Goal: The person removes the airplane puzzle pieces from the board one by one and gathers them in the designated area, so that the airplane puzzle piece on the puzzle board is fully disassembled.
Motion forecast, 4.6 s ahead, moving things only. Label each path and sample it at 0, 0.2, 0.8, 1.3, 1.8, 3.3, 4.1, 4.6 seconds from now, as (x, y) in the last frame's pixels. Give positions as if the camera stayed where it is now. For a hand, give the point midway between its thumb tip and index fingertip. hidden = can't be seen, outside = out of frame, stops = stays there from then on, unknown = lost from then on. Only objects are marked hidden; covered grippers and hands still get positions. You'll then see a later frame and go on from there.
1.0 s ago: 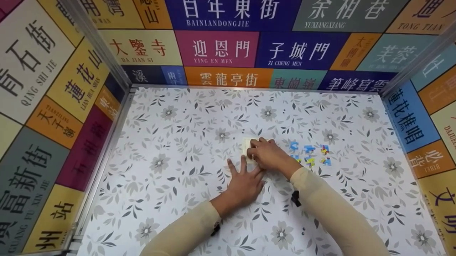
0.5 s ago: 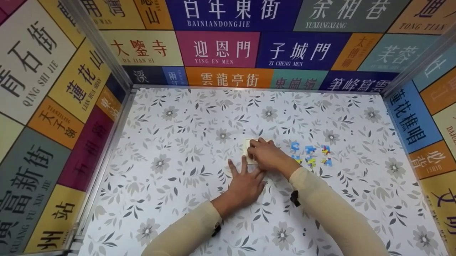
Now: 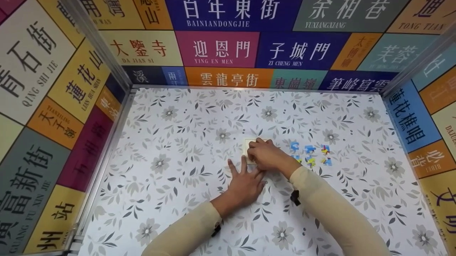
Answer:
yellow and white puzzle piece: hidden hidden hidden (265, 152) (268, 152) (300, 160) (312, 173) (315, 184)
right hand: (258, 158) (259, 157) (264, 152) (263, 147) (269, 146) (300, 154) (316, 165) (317, 180)

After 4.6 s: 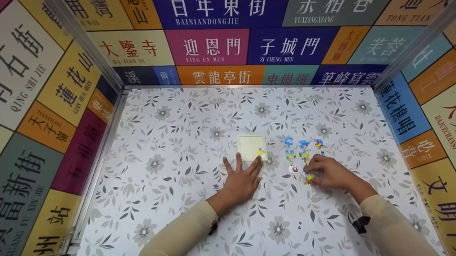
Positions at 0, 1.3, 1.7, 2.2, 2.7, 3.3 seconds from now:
yellow, blue and white puzzle piece: (259, 153) (259, 153) (260, 152) (260, 152) (259, 153) (285, 154)
right hand: (311, 174) (285, 150) (262, 149) (262, 151) (261, 151) (286, 152)

